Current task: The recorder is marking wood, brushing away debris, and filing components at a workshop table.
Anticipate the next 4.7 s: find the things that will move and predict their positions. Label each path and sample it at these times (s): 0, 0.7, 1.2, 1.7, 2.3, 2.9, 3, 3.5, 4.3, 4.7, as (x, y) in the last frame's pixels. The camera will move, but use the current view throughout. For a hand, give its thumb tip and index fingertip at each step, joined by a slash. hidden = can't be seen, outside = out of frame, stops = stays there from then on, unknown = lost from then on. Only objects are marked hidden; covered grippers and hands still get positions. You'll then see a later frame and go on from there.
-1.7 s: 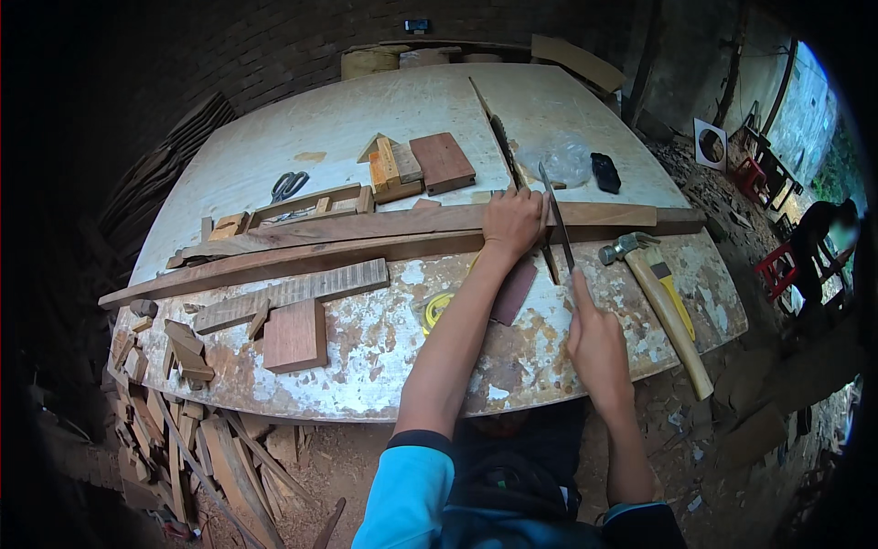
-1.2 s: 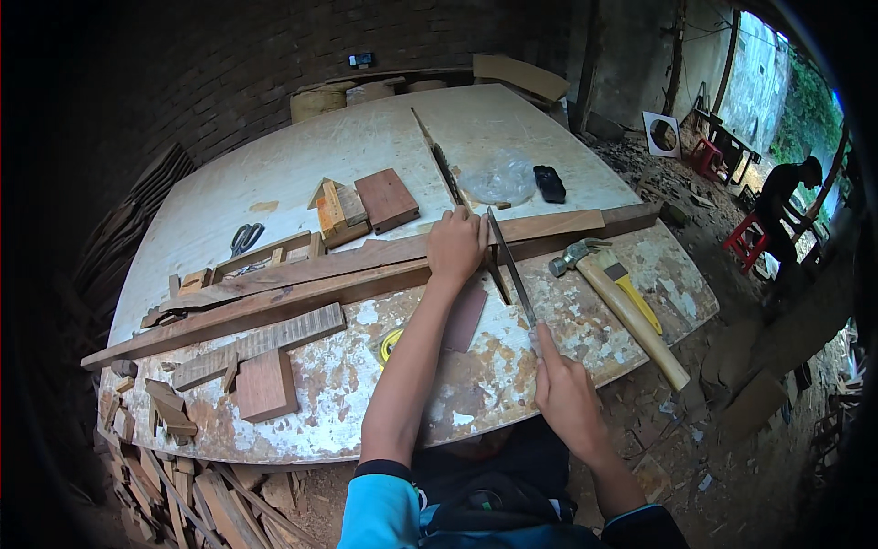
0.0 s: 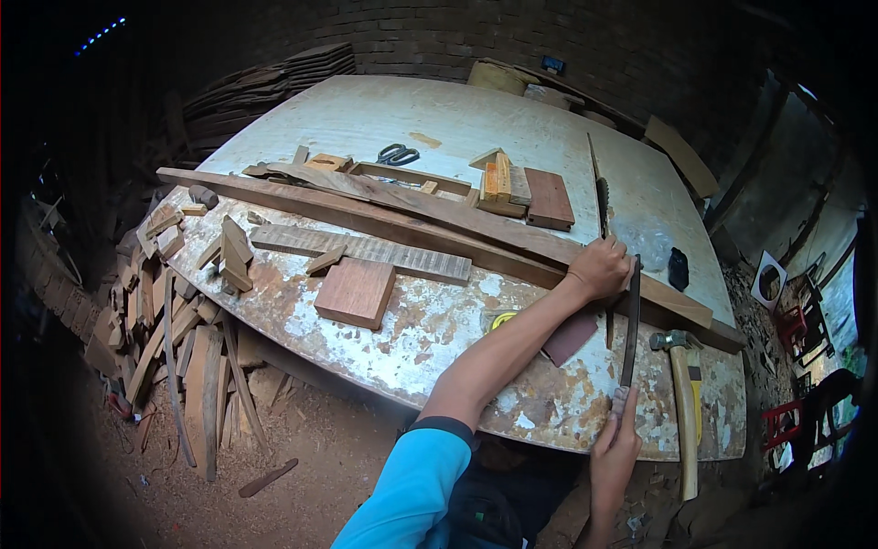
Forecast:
hacksaw blade with cloth-wrapped handle: (632, 336) (622, 333) (628, 336) (632, 273) (624, 284) (632, 340) (661, 358) (691, 253) (665, 244) (636, 239)
long thin tapered wood strip: (494, 228) (525, 251) (530, 256) (541, 257) (531, 256) (538, 254) (539, 256) (548, 254) (536, 261) (520, 254)
left hand: (631, 264)/(618, 265) (617, 262)/(600, 267) (623, 267)/(601, 274) (623, 267)/(602, 274) (615, 264)/(596, 272) (618, 262)/(598, 269) (623, 267)/(605, 273) (616, 280)/(619, 261) (601, 310)/(593, 273) (599, 303)/(596, 277)
right hand: (618, 420)/(640, 384) (610, 418)/(628, 386) (604, 423)/(628, 390) (611, 359)/(629, 328) (612, 359)/(627, 322) (619, 427)/(637, 388) (645, 450)/(669, 411) (665, 301)/(689, 280) (645, 303)/(665, 276) (617, 313)/(639, 280)

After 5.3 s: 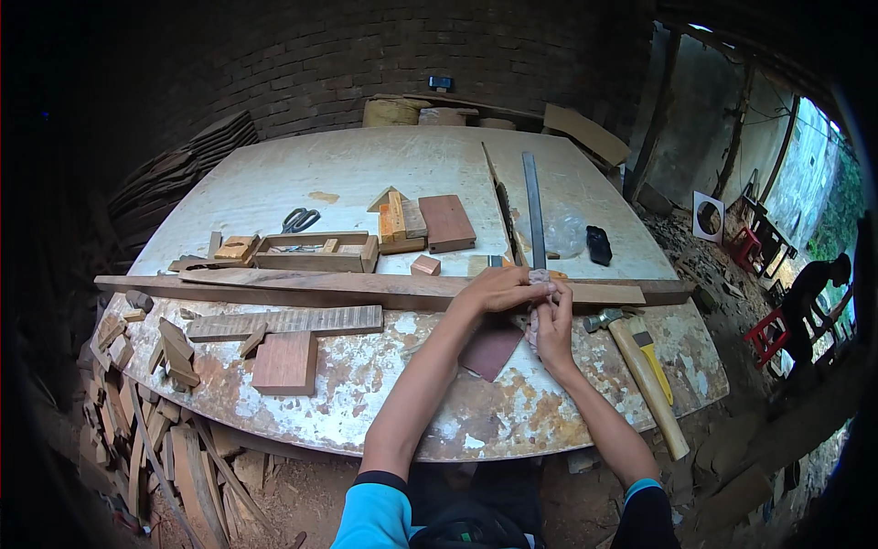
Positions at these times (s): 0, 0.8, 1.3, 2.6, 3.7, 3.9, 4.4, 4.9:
hacksaw blade with cloth-wrapped handle: (538, 236) (474, 185) (361, 263) (355, 261) (353, 247) (359, 286) (356, 270) (358, 244)
long thin tapered wood strip: (418, 285) (358, 274) (299, 282) (314, 276) (309, 283) (320, 285) (314, 282) (308, 275)
left hand: (546, 291)/(539, 288) (477, 203)/(485, 215) (354, 304)/(345, 274) (349, 329)/(342, 280) (357, 322)/(347, 274) (361, 352)/(349, 301) (357, 336)/(345, 287) (360, 310)/(350, 265)
right hand: (543, 297)/(547, 279) (507, 295)/(510, 270) (386, 288)/(405, 274) (382, 289)/(403, 276) (387, 289)/(407, 276) stops

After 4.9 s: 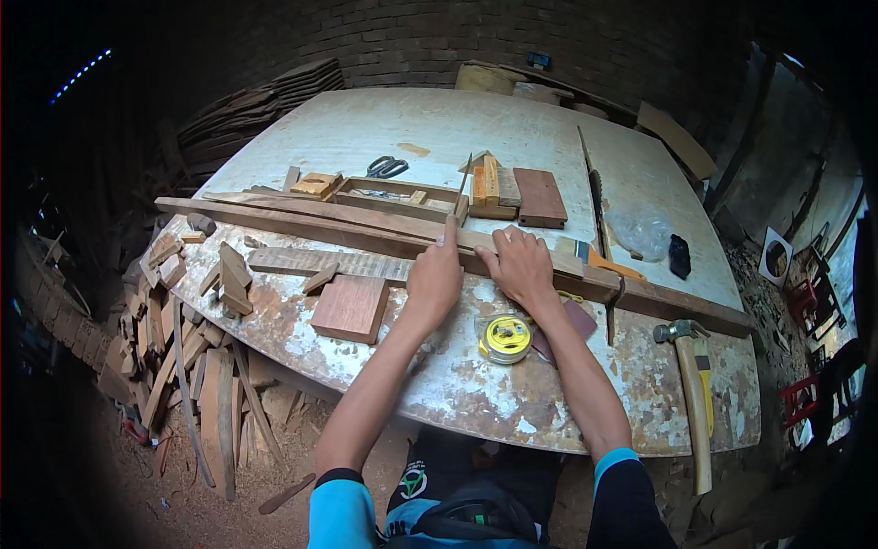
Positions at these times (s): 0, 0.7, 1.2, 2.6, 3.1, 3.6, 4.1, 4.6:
hacksaw blade with cloth-wrapped handle: (457, 203) (463, 220) (458, 229) (461, 215) (473, 213) (463, 232) (473, 211) (450, 259)
long thin tapered wood strip: (398, 224) (404, 218) (405, 228) (408, 231) (409, 221) (403, 223) (417, 229) (420, 228)
left hand: (445, 269)/(445, 222) (448, 282)/(446, 236) (442, 281)/(441, 240) (448, 272)/(446, 228) (457, 260)/(454, 224) (453, 288)/(446, 242) (460, 250)/(458, 213) (430, 326)/(431, 274)

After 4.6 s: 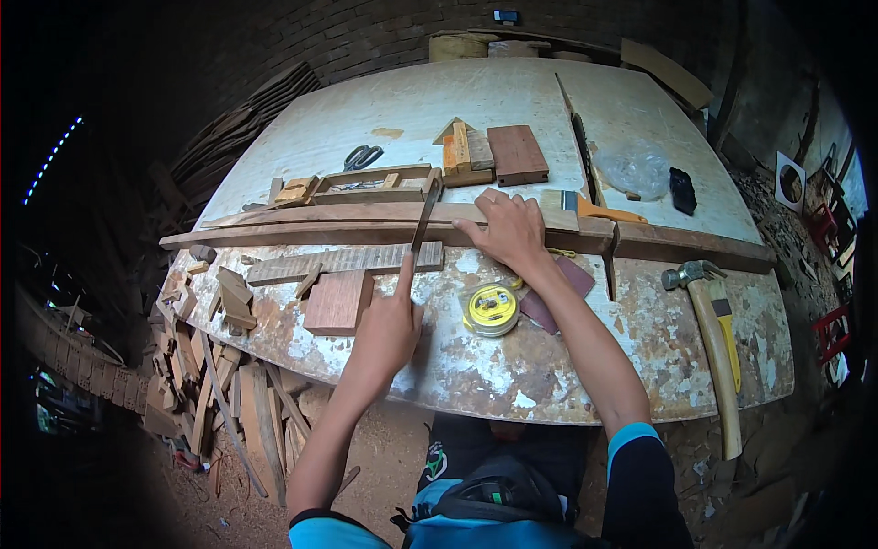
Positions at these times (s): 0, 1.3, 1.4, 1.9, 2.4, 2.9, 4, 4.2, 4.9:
hacksaw blade with cloth-wrapped handle: (418, 237) (435, 190) (434, 183) (452, 168) (463, 161) (415, 203) (423, 197) (427, 227) (421, 242)
left hand: (411, 310)/(402, 257) (435, 230)/(431, 197) (438, 216)/(436, 192) (450, 192)/(453, 184) (468, 181)/(465, 165) (407, 250)/(404, 216) (413, 272)/(410, 219) (407, 300)/(408, 247) (419, 307)/(415, 258)

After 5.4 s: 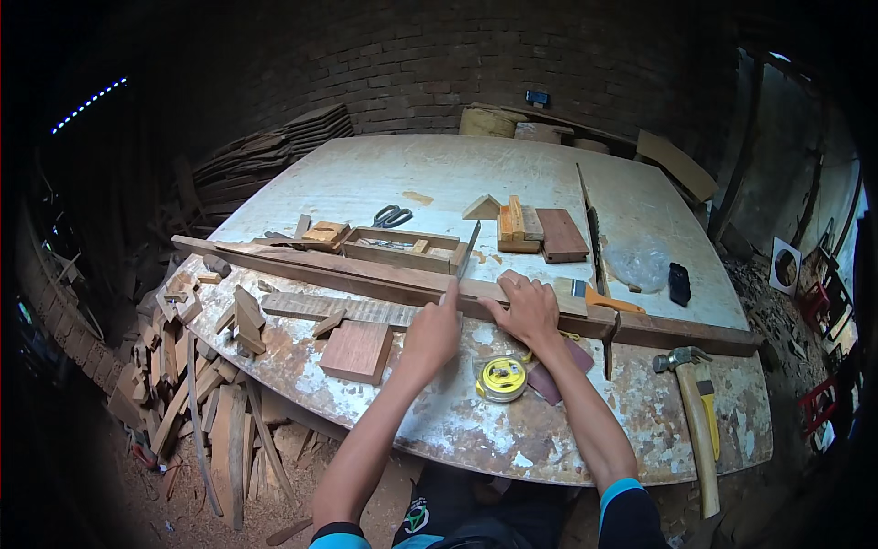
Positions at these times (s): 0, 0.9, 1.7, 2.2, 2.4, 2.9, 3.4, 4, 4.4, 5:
hacksaw blade with cloth-wrapped handle: (462, 268) (448, 318) (461, 283) (430, 399) (454, 362) (534, 341) stops
long thin tapered wood strip: (405, 276) (411, 280) (414, 281) (423, 279) (441, 284) (480, 293) (471, 298) (456, 295) (442, 291) (451, 294)
yellow-handled paintbrush: (709, 406) (709, 406) (709, 406) (709, 406) (709, 406) (709, 406) (712, 402) (717, 361) (634, 283) (564, 259)
left hand: (445, 328)/(448, 285) (436, 384)/(428, 340) (458, 325)/(447, 330) (381, 448)/(374, 444) (396, 402)/(386, 386) (499, 296)/(492, 271) (480, 321)/(480, 284) (490, 314)/(485, 284) stops
right hand: (485, 301)/(507, 286) (490, 303)/(512, 288) (489, 305)/(510, 288) (491, 301)/(511, 287) (527, 301)/(539, 284) (553, 312)/(556, 288) (721, 407)/(727, 398) (731, 356)/(739, 352) (620, 277)/(617, 270) (547, 257)/(549, 263)

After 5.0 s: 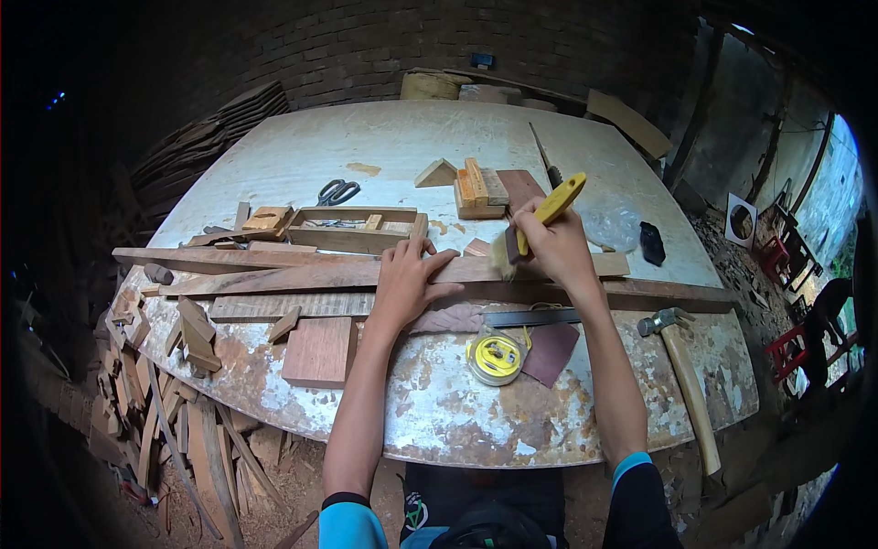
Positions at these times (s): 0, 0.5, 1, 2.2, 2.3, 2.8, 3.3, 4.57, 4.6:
long thin tapered wood strip: (405, 273) (390, 264) (353, 282) (423, 275) (420, 280) (419, 277) (418, 276) (409, 275) (409, 275)
yellow-handled paintbrush: (538, 224) (334, 309) (366, 268) (524, 249) (516, 255) (516, 232) (535, 245) (542, 244) (547, 240)
square reddish wood block: (320, 351) (320, 351) (340, 302) (633, 409) stops
left hand: (459, 289)/(448, 254) (464, 282)/(453, 246) (466, 286)/(459, 251) (468, 290)/(458, 261) (468, 292)/(461, 261) (469, 292)/(466, 258) (475, 292)/(472, 258) (478, 271)/(466, 256) (479, 273)/(467, 258)
right hand: (515, 222)/(516, 228) (317, 348)/(325, 311) (372, 343)/(380, 261) (507, 238)/(510, 246) (503, 244)/(512, 255) (491, 239)/(510, 244) (506, 245)/(532, 241) (516, 248)/(531, 251) (516, 245)/(531, 249)

